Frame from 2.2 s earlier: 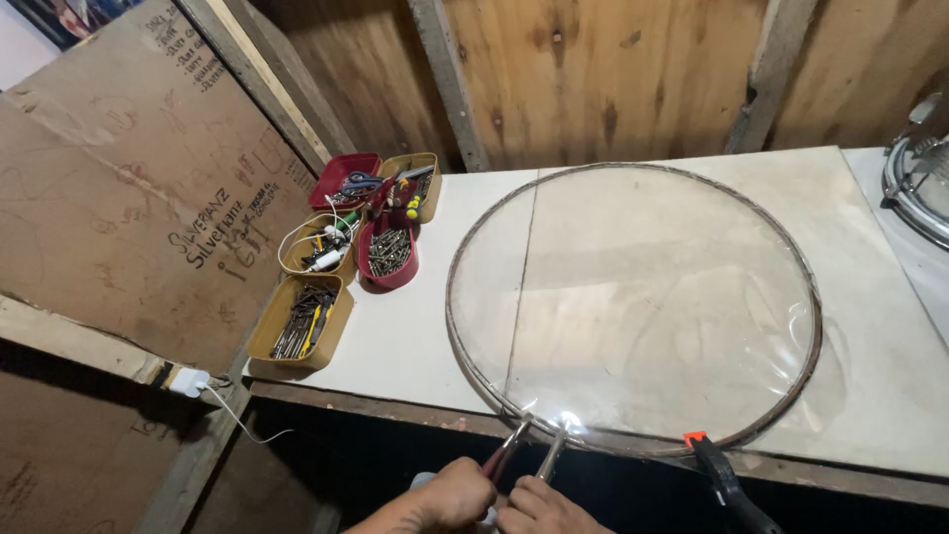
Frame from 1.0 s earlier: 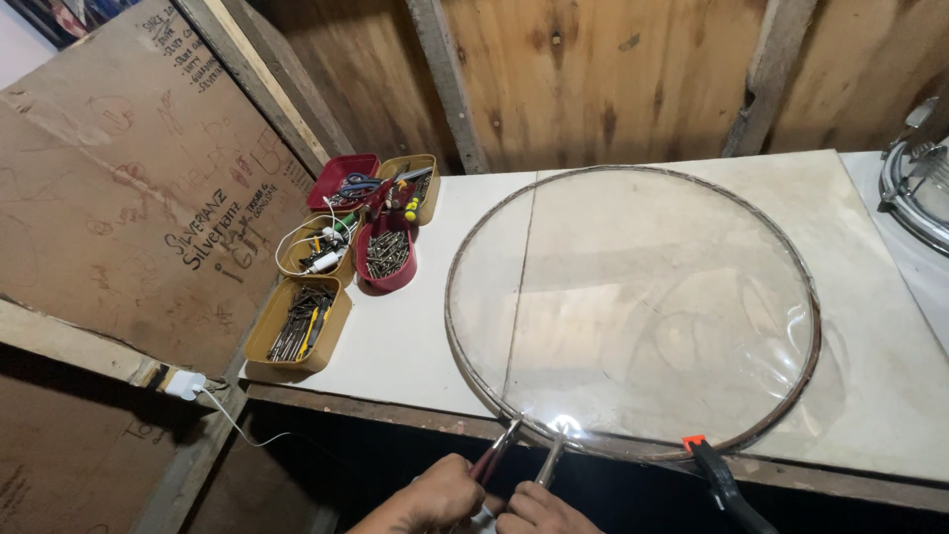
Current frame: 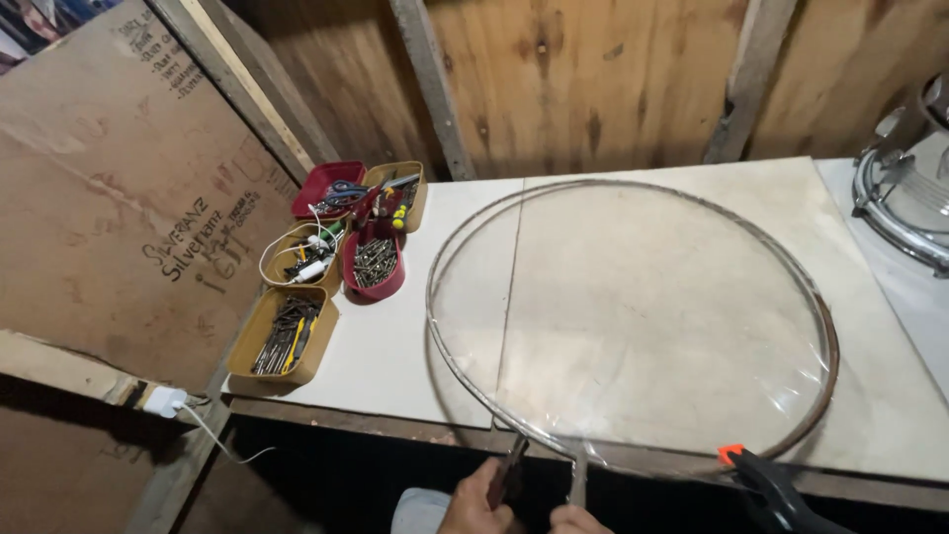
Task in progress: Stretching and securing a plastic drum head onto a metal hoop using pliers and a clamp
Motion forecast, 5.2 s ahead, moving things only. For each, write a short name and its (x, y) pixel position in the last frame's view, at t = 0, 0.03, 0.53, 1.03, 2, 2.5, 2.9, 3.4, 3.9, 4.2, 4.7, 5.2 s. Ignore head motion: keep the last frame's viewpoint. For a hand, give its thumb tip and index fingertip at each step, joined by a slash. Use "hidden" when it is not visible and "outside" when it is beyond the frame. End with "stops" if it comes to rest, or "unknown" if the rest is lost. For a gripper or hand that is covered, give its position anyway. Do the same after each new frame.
clear plastic drum head with metal hoop: (630, 326) (634, 329) (638, 330) (644, 297) (642, 296) (635, 296) (629, 294) (626, 292) (626, 292) (637, 296) (658, 294) (662, 294)
red-handled pliers: (506, 470) (511, 472) (521, 472) (488, 449) (459, 380) stops
silver locking pliers: (580, 483) (582, 484) (595, 482) (590, 432) (583, 433) (556, 451) (493, 398) (494, 402) (501, 403) (510, 399) (503, 382) (523, 366)
left hand: (505, 506)/(513, 482) (505, 506)/(517, 480) (512, 507)/(526, 495) (490, 484)/(484, 475) unknown

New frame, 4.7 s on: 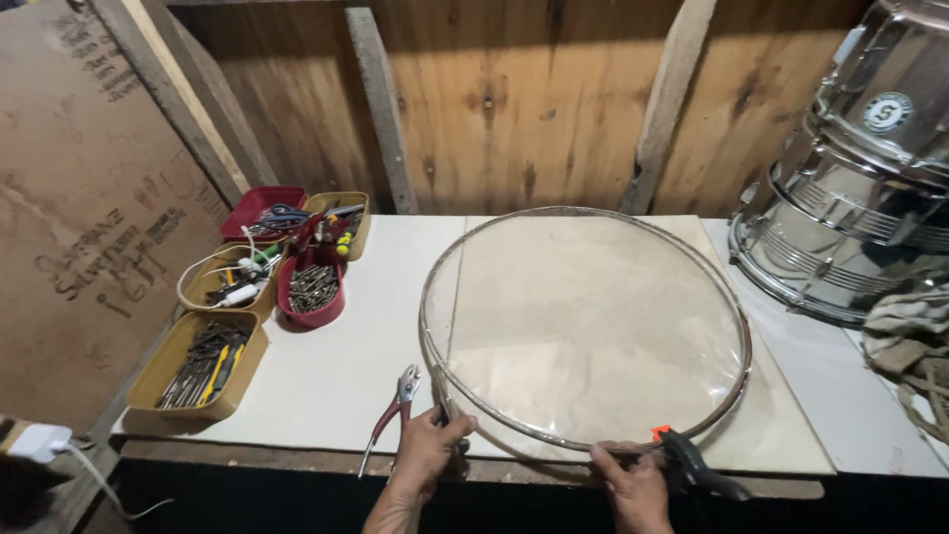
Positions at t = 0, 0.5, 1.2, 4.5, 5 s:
silver locking pliers: (445, 411) (460, 398) (463, 396) (475, 397) (475, 397)
left hand: (474, 419)/(468, 421) (463, 392)/(459, 403) (465, 417)/(463, 410) unknown

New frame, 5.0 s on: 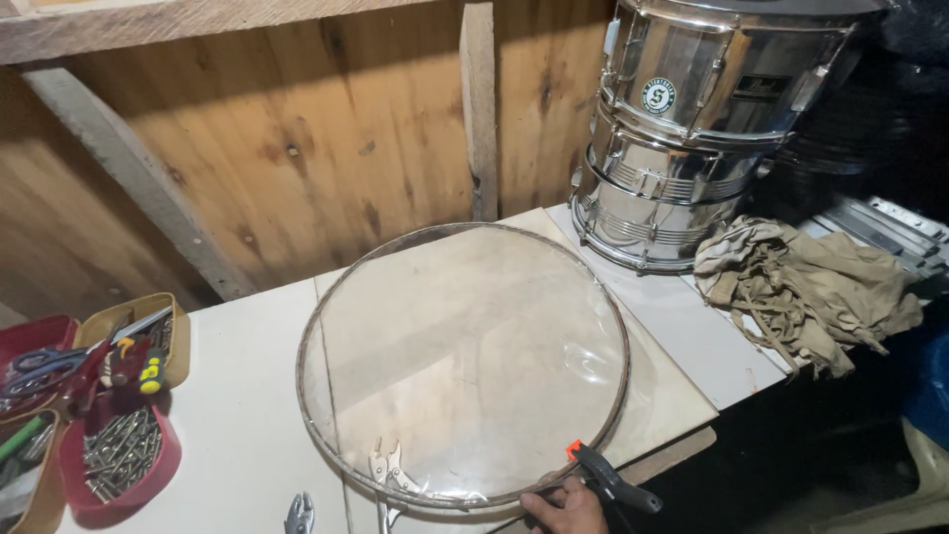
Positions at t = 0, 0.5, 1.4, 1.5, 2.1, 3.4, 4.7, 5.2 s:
clear plastic drum head with metal hoop: (463, 363) (466, 362) (484, 373) (485, 372) (483, 369) (475, 370) stops
red-handled pliers: (298, 518) (298, 518) outside outside outside outside outside outside
black spring clamp with orange tips: (605, 476) (605, 476) (605, 476) (605, 476) (605, 476) (605, 476) (605, 476) (599, 530)
right hand: (524, 497)/(537, 487) (521, 492)/(534, 488) (521, 499)/(540, 477) (521, 499)/(542, 480) (518, 500)/(540, 487) (509, 506)/(520, 521) (624, 373)/(631, 374) (628, 396)/(637, 408)

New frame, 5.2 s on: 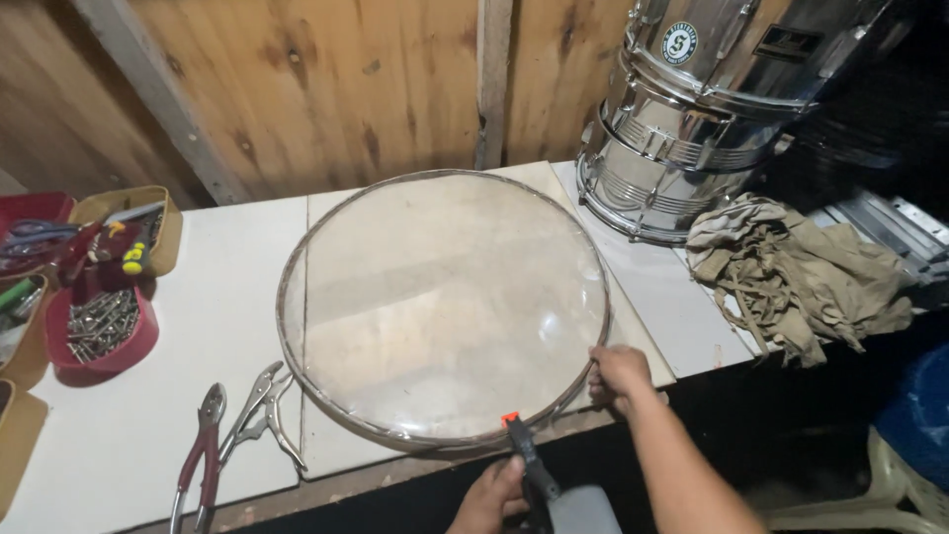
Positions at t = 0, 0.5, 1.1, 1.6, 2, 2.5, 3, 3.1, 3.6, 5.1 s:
clear plastic drum head with metal hoop: (443, 306) (439, 317) (437, 325) (436, 331) (440, 328) (443, 332) (439, 323) (431, 331) (424, 334) (412, 339)
black spring clamp with orange tips: (529, 457) (473, 488) (430, 508) (431, 510) (432, 515) (431, 520) outside outside (444, 517) (456, 502)
left hand: (515, 462)/(526, 461) (491, 498)/(484, 456) (439, 526)/(450, 480) (439, 522)/(439, 498) (411, 506)/(443, 522) outside outside outside outside (474, 519)/(477, 499)
right hand: (590, 350)/(596, 361) (595, 415)/(575, 412) (540, 416)/(538, 402) (533, 423)/(541, 420) (536, 421)/(541, 419) (535, 421)/(541, 420) (513, 428)/(518, 425) (494, 434)/(498, 430) (472, 444)/(477, 450) (479, 457)/(485, 470)

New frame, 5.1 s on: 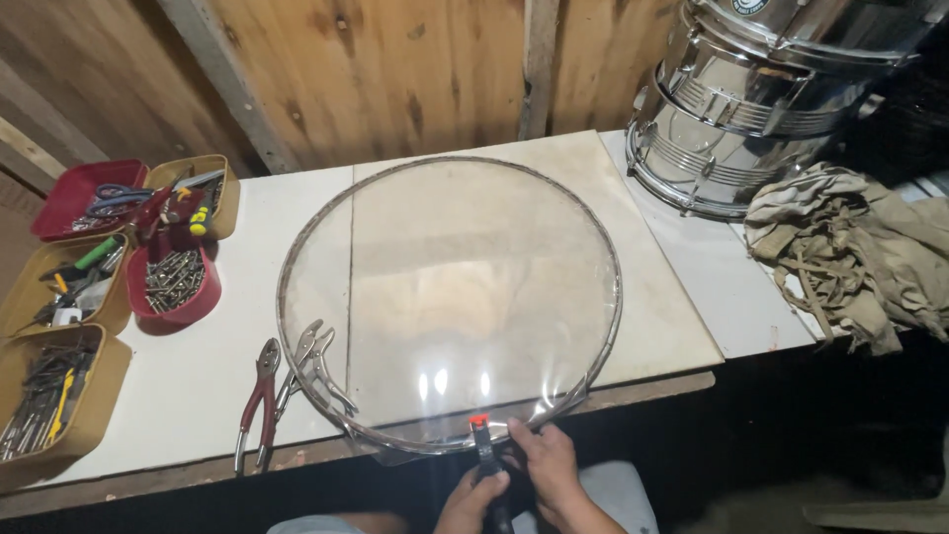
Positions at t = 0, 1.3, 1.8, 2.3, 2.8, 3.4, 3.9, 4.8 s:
clear plastic drum head with metal hoop: (449, 303) (452, 303) (449, 304) (451, 302) (455, 302) (492, 269) (523, 261) (520, 274)
black spring clamp with orange tips: (488, 460) (468, 472) (462, 477) (465, 466) (453, 474) (511, 431) (610, 390) (610, 390)
left hand: (505, 477)/(508, 459) (513, 521)/(501, 487) (509, 519)/(495, 487) (511, 518)/(498, 486) (518, 514)/(497, 466) (397, 448)/(412, 438) (433, 402)/(421, 378) (352, 384)/(302, 370)
right hand: (512, 420)/(518, 433) (540, 437)/(557, 461) (559, 426)/(553, 415) (545, 405)/(552, 402) (540, 467)/(540, 456) (590, 371)/(577, 379) (664, 308)/(638, 348) (554, 418)/(550, 413)

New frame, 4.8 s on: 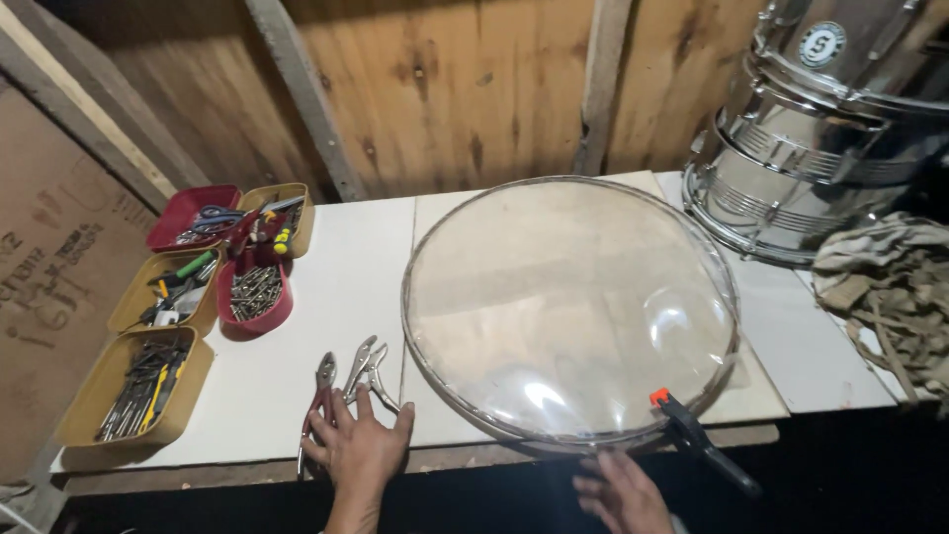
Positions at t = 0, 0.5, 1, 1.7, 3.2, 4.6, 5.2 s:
clear plastic drum head with metal hoop: (571, 309) (568, 306) (544, 295) (545, 297) (546, 296) stops
red-handled pliers: (319, 400) (319, 400) (319, 400) (299, 395) stops
silver locking pliers: (366, 372) (366, 372) (366, 372) (366, 372) (367, 416) (495, 470) (494, 467)
left hand: (406, 403)/(361, 386) (381, 393)/(335, 382) (380, 395)/(334, 383) (322, 421)/(302, 401) (404, 447)/(339, 436) (498, 531)/(506, 441) (491, 530)/(506, 440)
right hand: (601, 458)/(597, 452) (583, 425)/(599, 429) (599, 396)/(614, 401) (564, 426)/(588, 404) (532, 409)/(546, 420) (531, 408)/(546, 423) (531, 409)/(545, 429)

